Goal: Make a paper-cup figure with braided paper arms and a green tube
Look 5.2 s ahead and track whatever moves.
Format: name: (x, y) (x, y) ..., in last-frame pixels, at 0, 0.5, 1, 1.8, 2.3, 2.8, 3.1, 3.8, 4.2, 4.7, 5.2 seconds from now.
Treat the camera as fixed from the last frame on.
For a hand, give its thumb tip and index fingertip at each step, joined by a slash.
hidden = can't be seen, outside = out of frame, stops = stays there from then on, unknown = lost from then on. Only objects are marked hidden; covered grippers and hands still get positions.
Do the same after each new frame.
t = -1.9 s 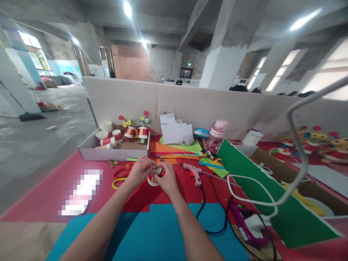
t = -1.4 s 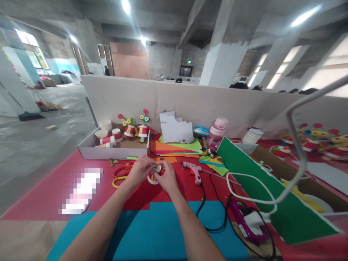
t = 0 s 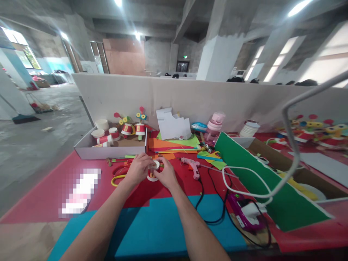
red and white paper cup with braided arms: (154, 170) (154, 171) (154, 171) (154, 170) (161, 166) (166, 165) (161, 164) stops
left hand: (147, 165)/(155, 165) (147, 164)/(155, 166) (147, 165)/(155, 165) (137, 162)/(145, 155) (136, 162)/(144, 157) (136, 162)/(144, 158) (137, 162)/(145, 159) (137, 162)/(143, 160) (139, 164)/(146, 163) (142, 164)/(148, 164) (139, 162)/(145, 161)
right hand: (153, 169)/(156, 161) (154, 169)/(156, 161) (154, 169)/(155, 161) (152, 169)/(157, 161) (160, 165)/(164, 159) (166, 164)/(170, 158) (160, 163)/(165, 157) (135, 191)/(141, 199) (141, 183)/(139, 197) (142, 181)/(146, 192) (151, 173)/(156, 184)

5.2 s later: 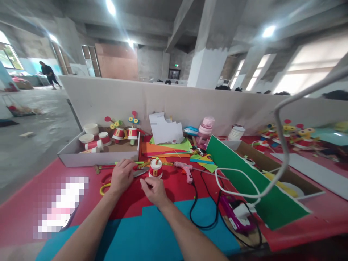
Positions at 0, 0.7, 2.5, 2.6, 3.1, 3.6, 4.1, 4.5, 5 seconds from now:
light green paper piece: (204, 162) (204, 162) (196, 157) (187, 155) (156, 191) (149, 185) (153, 183) (149, 184) (147, 184)
left hand: (131, 168)/(138, 166) (150, 142)/(150, 145) (193, 151)/(195, 151) (180, 152)/(182, 151) (151, 207)/(156, 210) (145, 183)/(141, 186) (152, 181)/(147, 185) (149, 181)/(143, 184) (147, 181)/(146, 180)
right hand: (144, 179)/(148, 190) (152, 175)/(154, 186) unknown

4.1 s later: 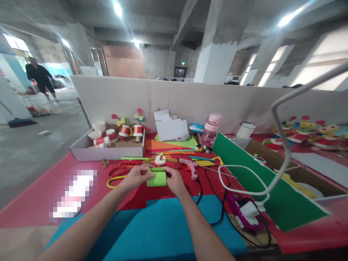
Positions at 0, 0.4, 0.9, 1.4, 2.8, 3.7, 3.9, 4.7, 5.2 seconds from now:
light green paper piece: (157, 178) (153, 179) (151, 178) (162, 169) (159, 172) (154, 174) (154, 174) (153, 172) (154, 182)
left hand: (155, 175)/(150, 179) (153, 175)/(147, 178) (150, 175)/(150, 174) (147, 163)/(147, 165) (143, 157)/(142, 158) (149, 173)/(148, 173) (149, 173)/(148, 173) (148, 173)/(149, 171) (149, 182)/(149, 180)
right hand: (159, 174)/(155, 169) (159, 176)/(155, 166) (161, 175)/(154, 171) (169, 168)/(167, 164) (164, 170)/(163, 166) (161, 170)/(159, 168) (161, 170)/(159, 167) (160, 169)/(158, 168) (161, 168)/(158, 172)

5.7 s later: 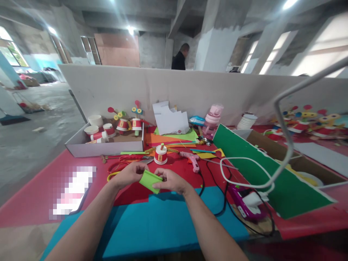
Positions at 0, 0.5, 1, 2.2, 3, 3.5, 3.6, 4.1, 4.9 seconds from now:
light green paper piece: (151, 181) (151, 180) (157, 165) (164, 158) (157, 161) (158, 162) stops
left hand: (149, 179)/(148, 178) (150, 174)/(151, 173) (158, 179)/(157, 152) (155, 168)/(153, 166) (155, 170)/(153, 175) (156, 168)/(154, 175) (156, 168)/(154, 174) (157, 170)/(155, 177) (158, 173)/(154, 177)
right hand: (153, 188)/(155, 179) (150, 183)/(146, 183) (155, 165)/(151, 160) (165, 158)/(159, 155) (166, 157)/(163, 159) (167, 157)/(165, 163) (167, 157)/(165, 161) (169, 157)/(165, 156) (172, 155)/(167, 155)

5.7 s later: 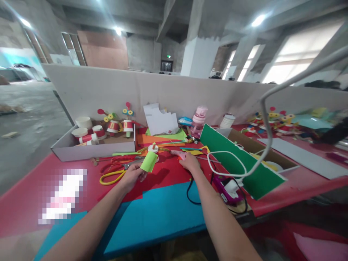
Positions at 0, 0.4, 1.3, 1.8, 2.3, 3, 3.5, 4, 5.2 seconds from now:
light green paper piece: (149, 162) (147, 160) (139, 155) stops
pink hot glue gun: (181, 155) (187, 152) (166, 154) (164, 152) (163, 152) (163, 153) (163, 153) (163, 153) (165, 150)
left hand: (149, 168)/(146, 173) (146, 166)/(143, 171) (138, 164)/(137, 168) stops
right hand: (182, 160)/(182, 157) (185, 160)/(187, 155) (165, 158)/(165, 157) (163, 157)/(164, 153) (162, 157)/(164, 151) (163, 157)/(165, 151) (163, 157)/(165, 151) (164, 159)/(165, 152) (164, 156)/(167, 149)

